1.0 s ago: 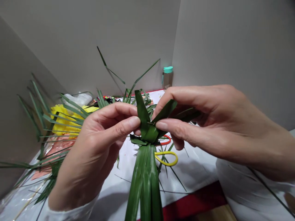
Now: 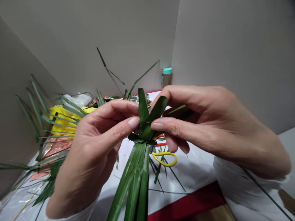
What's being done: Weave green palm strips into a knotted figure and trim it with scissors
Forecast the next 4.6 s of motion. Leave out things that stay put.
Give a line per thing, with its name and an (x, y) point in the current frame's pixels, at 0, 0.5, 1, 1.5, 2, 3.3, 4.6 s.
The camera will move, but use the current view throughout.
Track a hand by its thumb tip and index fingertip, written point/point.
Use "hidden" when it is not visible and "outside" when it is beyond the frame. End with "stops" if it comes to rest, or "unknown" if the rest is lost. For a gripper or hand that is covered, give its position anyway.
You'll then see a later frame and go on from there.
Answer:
woven green palm leaf figure: (143, 141) (132, 128) (130, 129) (123, 127) (121, 126) (133, 147) (129, 112)
left hand: (144, 116)/(145, 110) (142, 112)/(131, 97) (139, 113)/(127, 94) (133, 110)/(122, 92) (130, 108)/(122, 92) (150, 132)/(140, 115) (134, 106)/(133, 94)
right hand: (149, 127)/(151, 125) (154, 125)/(154, 100) (148, 125)/(143, 94) (151, 126)/(142, 93) (151, 131)/(138, 93) (137, 125)/(134, 87) (174, 63)/(193, 49)

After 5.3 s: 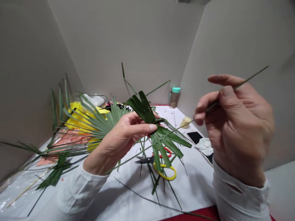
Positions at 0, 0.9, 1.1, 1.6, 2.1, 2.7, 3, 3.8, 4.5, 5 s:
woven green palm leaf figure: (153, 127) (152, 135) (152, 137) (158, 135) (152, 130) (150, 130) (149, 131) (151, 128) (152, 126) (151, 131)
left hand: (161, 126)/(162, 118) (159, 120)/(163, 116) (160, 124)/(161, 111) (165, 129)/(168, 119) (160, 120)/(160, 116) (160, 117)/(159, 111) (157, 116)/(157, 112) (160, 115)/(159, 107) (159, 114)/(156, 105) (159, 116)/(161, 108)
right hand: (220, 84)/(212, 80) (176, 105)/(165, 106) (163, 115)/(159, 116) (167, 108)/(168, 113) (181, 103)/(189, 96) (185, 96)/(182, 96) (179, 106)/(170, 110) (174, 128)/(165, 128) (178, 130)/(166, 129) (181, 128)/(169, 132)

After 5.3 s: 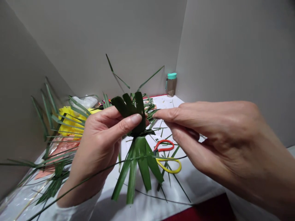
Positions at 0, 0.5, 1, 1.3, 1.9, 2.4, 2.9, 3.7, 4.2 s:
woven green palm leaf figure: (139, 135) (146, 142) (148, 142) (146, 145) (143, 140) (145, 137) (144, 135) (145, 132) (145, 132)
left hand: (147, 114)/(151, 108) (150, 119)/(153, 117) (153, 119)/(155, 110) (150, 120)/(157, 107) (145, 112)/(146, 107) (146, 111)/(145, 109) (145, 113)/(144, 106) (147, 114)/(148, 105) (147, 114)/(148, 107)
right hand: (176, 123)/(158, 126) (177, 121)/(160, 131) (163, 122)/(156, 127) (157, 116)/(149, 121) (168, 117)/(159, 124) (172, 120)/(165, 126) (168, 124)/(158, 122) (166, 125)/(161, 127) (169, 127)/(165, 132)

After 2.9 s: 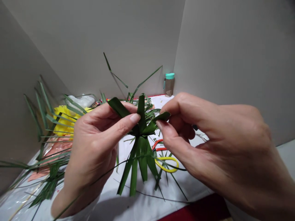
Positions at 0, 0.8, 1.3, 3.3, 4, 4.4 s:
woven green palm leaf figure: (141, 136) (142, 134) (143, 133) (143, 147) (143, 149) (145, 154)
left hand: (142, 114)/(141, 107) (145, 115)/(146, 106) (145, 115)/(146, 108) (143, 117)/(143, 116) (142, 119)/(140, 115) (146, 121)/(144, 120)
right hand: (166, 125)/(156, 123) (164, 126)/(159, 128) (168, 128)/(163, 133) unknown

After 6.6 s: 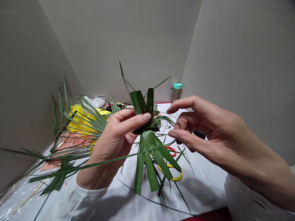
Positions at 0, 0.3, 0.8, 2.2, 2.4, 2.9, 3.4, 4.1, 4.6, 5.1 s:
woven green palm leaf figure: (147, 130) (149, 133) (148, 126) (154, 154) (160, 156) (164, 145) (163, 144) (160, 144) (165, 152) (166, 154)
left hand: (155, 114)/(157, 108) (158, 116)/(164, 108) (154, 108)/(155, 105) (174, 153)/(174, 134) (180, 157)/(181, 140) (166, 125)/(174, 121) (168, 129)/(165, 132) (170, 125)/(163, 121) (172, 132)/(170, 138) (173, 137)/(176, 135)
right hand: (167, 130)/(167, 116) (169, 133)/(163, 120) (166, 131)/(160, 106) (167, 131)/(164, 113) (160, 133)/(161, 129) (170, 124)/(182, 137) (163, 124)/(167, 125) (171, 125)/(170, 130) (163, 124)/(173, 132) (169, 119)/(165, 120)

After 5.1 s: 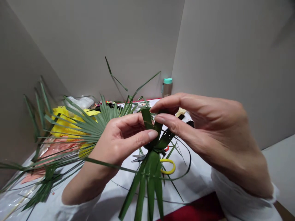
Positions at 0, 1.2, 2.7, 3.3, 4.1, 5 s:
woven green palm leaf figure: (154, 150) (143, 135) (146, 128) (149, 131) (150, 133) (155, 141)
left hand: (160, 132)/(163, 130) (146, 112)/(150, 101) (148, 107)/(145, 101) (145, 110)/(143, 103) (148, 112)/(142, 104) (145, 114)/(146, 108)
right hand: (155, 114)/(151, 115) (160, 119)/(146, 105) (162, 115)/(154, 127) (170, 115)/(151, 119) (169, 119)/(158, 127) (172, 121)/(155, 127)

